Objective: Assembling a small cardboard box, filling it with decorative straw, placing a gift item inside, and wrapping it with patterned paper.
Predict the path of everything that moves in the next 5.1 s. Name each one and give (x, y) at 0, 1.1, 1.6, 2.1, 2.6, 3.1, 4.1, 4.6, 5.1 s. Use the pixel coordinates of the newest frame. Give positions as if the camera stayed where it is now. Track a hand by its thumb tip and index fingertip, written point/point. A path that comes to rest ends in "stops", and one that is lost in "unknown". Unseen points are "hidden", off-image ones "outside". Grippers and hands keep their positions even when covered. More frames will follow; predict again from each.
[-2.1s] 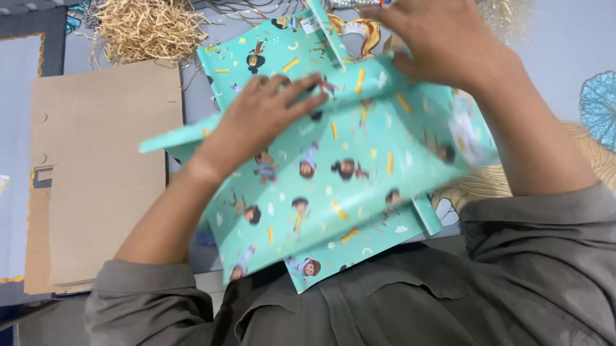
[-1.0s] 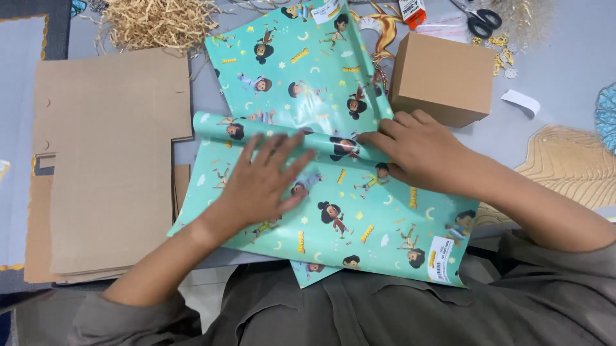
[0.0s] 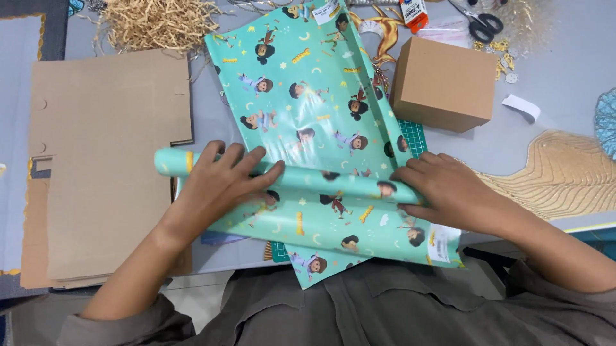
mint green patterned wrapping paper: (313, 125) (318, 142) (317, 144) (328, 145) (327, 142) (324, 137) (313, 143) (279, 150) (246, 163)
left hand: (273, 190)/(276, 163) (324, 211)/(334, 189) (329, 225)/(337, 200) (316, 214)/(317, 188) (258, 162)/(249, 169) (228, 155)/(231, 157) (332, 252)/(329, 250) (101, 274)/(103, 262) outside/(131, 341)

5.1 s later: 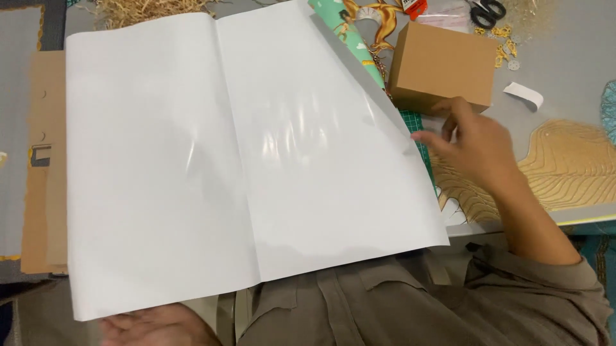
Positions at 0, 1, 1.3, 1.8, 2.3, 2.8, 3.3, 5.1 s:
mint green patterned wrapping paper: (245, 159) (250, 154) (268, 144) (265, 147) (267, 144) (261, 150) (297, 144) (300, 187)
small brown cardboard box: (444, 67) (477, 62) (352, 154) (348, 156) (348, 156) (348, 156) (512, 57) (513, 59)
left hand: outside/(136, 333) (250, 262)/(246, 256) (254, 255)/(230, 243) (247, 271)/(231, 252) (233, 334)/(236, 322) (193, 285)/(220, 293) (295, 286)/(285, 266) (190, 203)/(171, 166)
right hand: (417, 134)/(437, 115) (479, 124)/(490, 24) (393, 189)/(352, 127) (399, 201)/(386, 123) (435, 166)/(450, 124) (392, 210)/(383, 138) (484, 102)/(547, 62) (319, 143)/(300, 59)

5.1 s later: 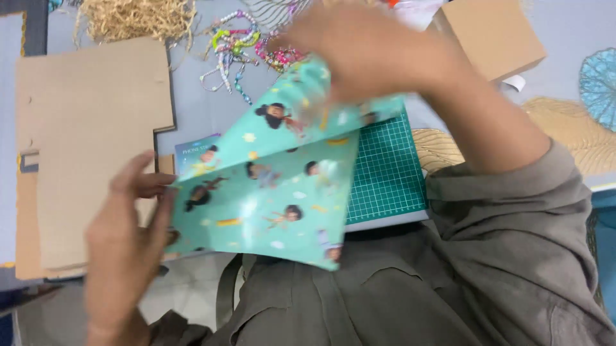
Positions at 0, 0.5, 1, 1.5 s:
mint green patterned wrapping paper: (279, 173) (176, 122) (224, 106) (236, 108)
right hand: (294, 128)/(271, 46) (365, 51)/(322, 46) (306, 153)/(302, 133) outside

